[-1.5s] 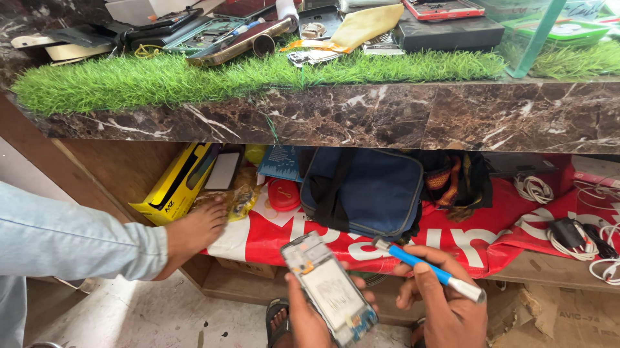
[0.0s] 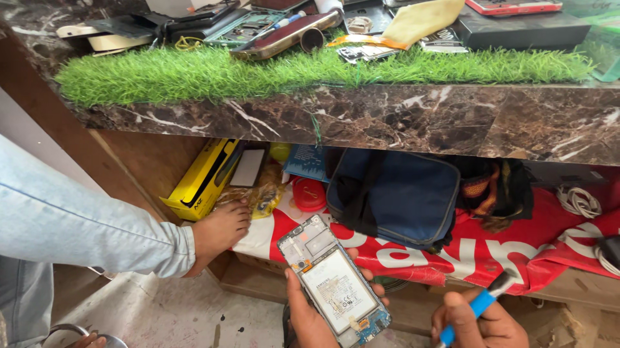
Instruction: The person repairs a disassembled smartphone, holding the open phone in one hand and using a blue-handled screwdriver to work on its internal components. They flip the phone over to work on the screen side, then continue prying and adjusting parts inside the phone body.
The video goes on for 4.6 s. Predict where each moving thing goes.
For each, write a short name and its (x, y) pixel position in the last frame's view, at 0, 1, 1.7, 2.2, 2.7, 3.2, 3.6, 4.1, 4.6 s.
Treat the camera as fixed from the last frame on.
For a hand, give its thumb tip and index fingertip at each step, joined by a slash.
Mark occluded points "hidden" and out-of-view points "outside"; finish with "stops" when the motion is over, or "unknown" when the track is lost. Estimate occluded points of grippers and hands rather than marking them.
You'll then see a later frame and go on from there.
disassembled smartphone: (334, 281) (330, 288) (335, 283) (331, 284) (329, 283) (332, 283) (337, 282) (348, 283) (343, 283)
blue-handled screwdriver: (477, 307) (412, 321) (417, 319) (414, 318) (410, 319) (411, 320) (415, 317) (406, 323) (403, 323)
left hand: (285, 270)/(350, 251) (287, 281)/(339, 253) (153, 296)/(196, 265) (157, 300)/(194, 277) (151, 320)/(185, 302) (126, 334)/(160, 315) (112, 346)/(147, 326) outside/(148, 327) (99, 346)/(139, 327)
right hand: (454, 298)/(452, 314) (378, 329)/(387, 317) (395, 316)/(389, 323) (393, 323)/(390, 326) (393, 323)/(387, 332) (394, 323)/(387, 328) (388, 323)/(391, 320) (374, 333)/(387, 323) (373, 339)/(388, 317)

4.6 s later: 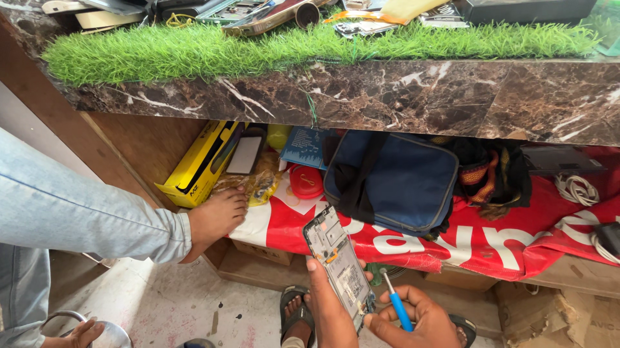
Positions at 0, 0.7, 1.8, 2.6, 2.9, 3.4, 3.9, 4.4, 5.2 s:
disassembled smartphone: (339, 270) (338, 288) (358, 298) (364, 293) (363, 290) (362, 285) (360, 282) (364, 279) (328, 259)
blue-handled screwdriver: (398, 307) (395, 320) (413, 305) (417, 304) (417, 304) (418, 304) (417, 302) (422, 298) (466, 304)
left hand: (95, 330)/(135, 313) (181, 290)/(218, 274) (323, 279)/(371, 283) (329, 269)/(382, 276) (328, 263)/(384, 272) (321, 256)/(381, 262) (324, 253)/(379, 255) (361, 271)/(380, 261) (358, 280)/(339, 236)
right hand: (369, 323)/(384, 302) (372, 330)/(374, 312) (392, 309)/(389, 301) (396, 306)/(397, 310) (395, 307)/(397, 313) (394, 309)/(398, 311) (394, 307)/(398, 306) (397, 299)/(403, 305) (467, 272)/(449, 277)

